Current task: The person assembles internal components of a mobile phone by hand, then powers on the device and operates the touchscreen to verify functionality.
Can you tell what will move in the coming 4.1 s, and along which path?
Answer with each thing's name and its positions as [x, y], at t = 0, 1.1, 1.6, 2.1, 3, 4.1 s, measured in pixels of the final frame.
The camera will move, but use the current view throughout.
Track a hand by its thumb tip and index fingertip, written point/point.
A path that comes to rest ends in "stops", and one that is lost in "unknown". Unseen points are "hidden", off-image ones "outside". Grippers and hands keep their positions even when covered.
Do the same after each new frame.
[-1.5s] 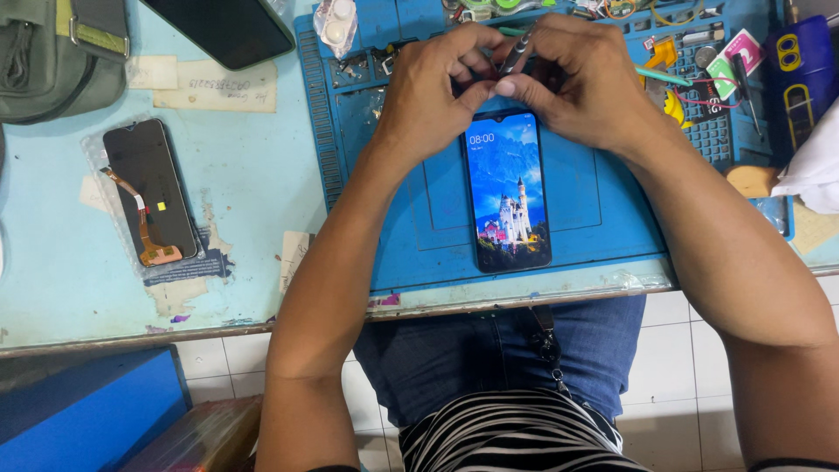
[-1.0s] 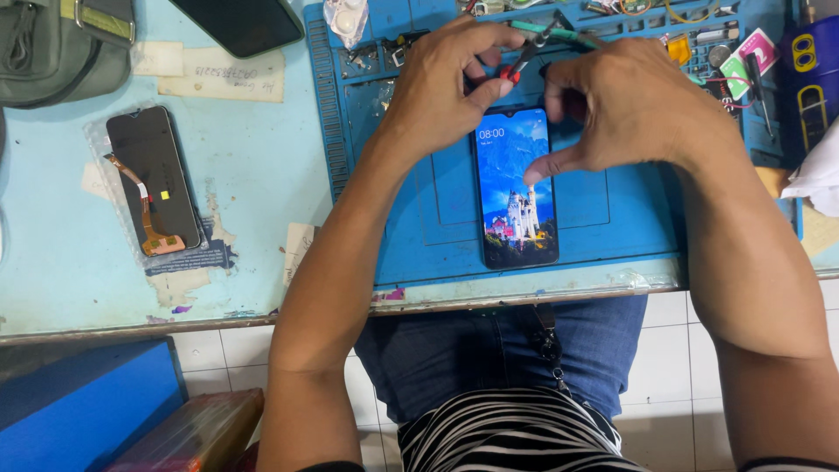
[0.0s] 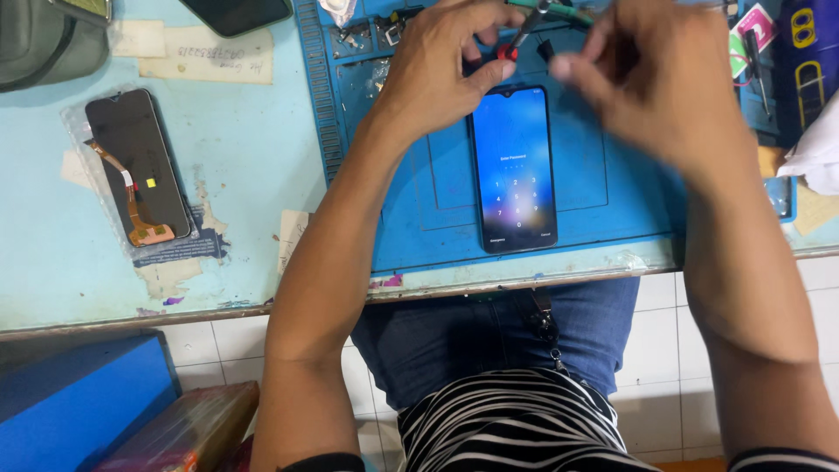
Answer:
left hand: [510, 72]/[516, 18] [516, 67]/[498, 38] [519, 66]/[500, 37] [519, 55]/[511, 38] [521, 56]/[510, 47] [522, 61]/[510, 47]
right hand: [561, 87]/[601, 82] [513, 287]/[529, 226] [516, 273]/[544, 179] [581, 206]/[573, 158] [588, 203]/[571, 162] [592, 197]/[573, 165]

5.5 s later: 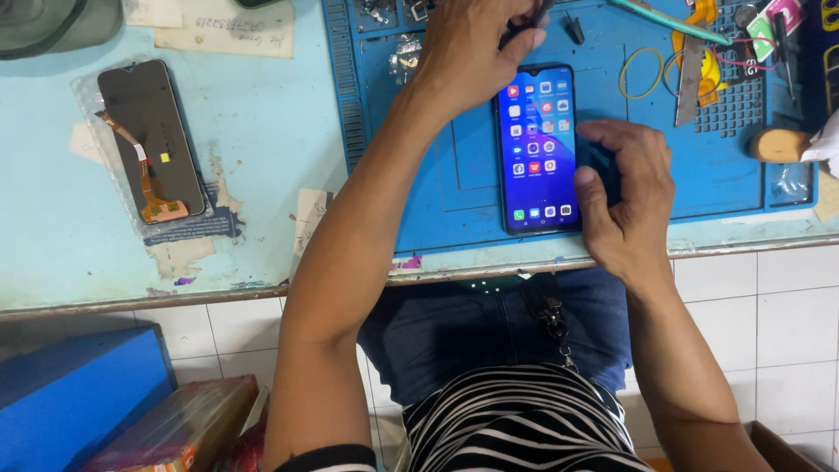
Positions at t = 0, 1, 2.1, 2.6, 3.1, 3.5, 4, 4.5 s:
smartphone with cracked lit screen: [539, 149] [539, 149] [539, 149] [536, 148] [621, 53] outside outside outside
left hand: [541, 38]/[530, 21] [541, 32]/[533, 18] [543, 34]/[528, 23] [514, 37]/[500, 16] outside outside [536, 49]/outside [518, 89]/outside
right hand: [574, 169]/[585, 138] [597, 174]/[576, 159] [590, 167]/[581, 159] [494, 220]/[568, 139] [554, 140]/[668, 14] [567, 58]/outside [590, 59]/outside [581, 77]/outside

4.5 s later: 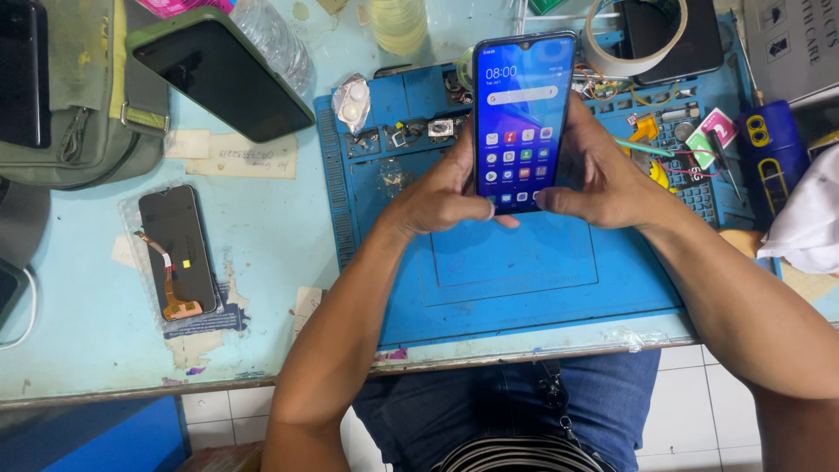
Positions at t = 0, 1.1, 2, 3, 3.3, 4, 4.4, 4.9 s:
left hand: [490, 212]/[502, 96] [494, 175]/[501, 96] [489, 185]/[499, 94] [495, 178]/[503, 103] [500, 182]/[506, 104] [488, 201]/[498, 96] [487, 199]/[493, 97] [501, 183]/[502, 101]
right hand: [540, 205]/[529, 86] [537, 186]/[525, 103] [537, 187]/[523, 103] [533, 177]/[523, 115] [519, 172]/[525, 105] [521, 183]/[524, 104] [516, 195]/[523, 104] [523, 183]/[524, 99]

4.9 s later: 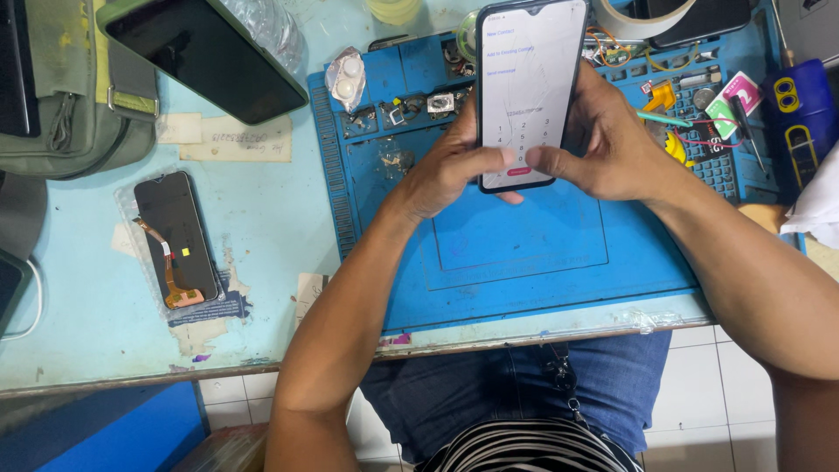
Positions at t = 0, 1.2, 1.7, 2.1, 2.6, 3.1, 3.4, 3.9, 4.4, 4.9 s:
right hand: [531, 158]/[531, 65] [550, 145]/[528, 79] [548, 135]/[530, 78] [551, 139]/[531, 83] [539, 148]/[524, 74] [542, 151]/[525, 72] [539, 147]/[522, 71] [540, 157]/[525, 71] [538, 156]/[527, 68] [533, 170]/[525, 67]

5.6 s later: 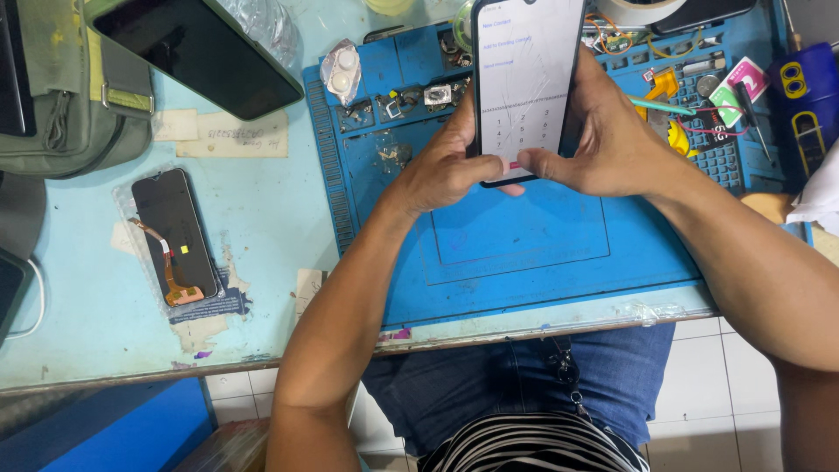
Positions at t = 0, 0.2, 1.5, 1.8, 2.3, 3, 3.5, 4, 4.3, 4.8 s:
left hand: [498, 169]/[496, 56] [498, 170]/[497, 55] [497, 167]/[497, 56] [498, 170]/[498, 58] [497, 167]/[496, 57] [496, 163]/[497, 55] [497, 161]/[498, 55] [498, 160]/[495, 56] [497, 156]/[497, 56] [503, 152]/[506, 59]
right hand: [523, 161]/[534, 38] [524, 162]/[533, 43] [523, 162]/[530, 43] [523, 164]/[533, 41] [526, 166]/[531, 43] [542, 150]/[528, 46] [527, 155]/[529, 50] [538, 154]/[530, 52] [547, 143]/[532, 52] [522, 140]/[526, 60]

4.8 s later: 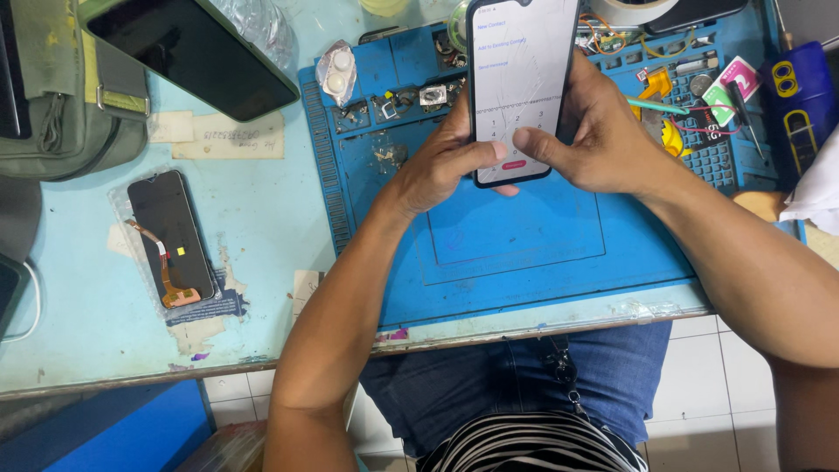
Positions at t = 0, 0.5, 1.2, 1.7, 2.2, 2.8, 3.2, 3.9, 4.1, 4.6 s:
left hand: [499, 152]/[501, 60] [499, 152]/[503, 59] [505, 130]/[506, 64] [498, 118]/[506, 59] [480, 98]/[504, 53] stops
right hand: [519, 140]/[521, 60] [544, 129]/[525, 56] [532, 157]/[526, 54] [535, 168]/[525, 32] stops

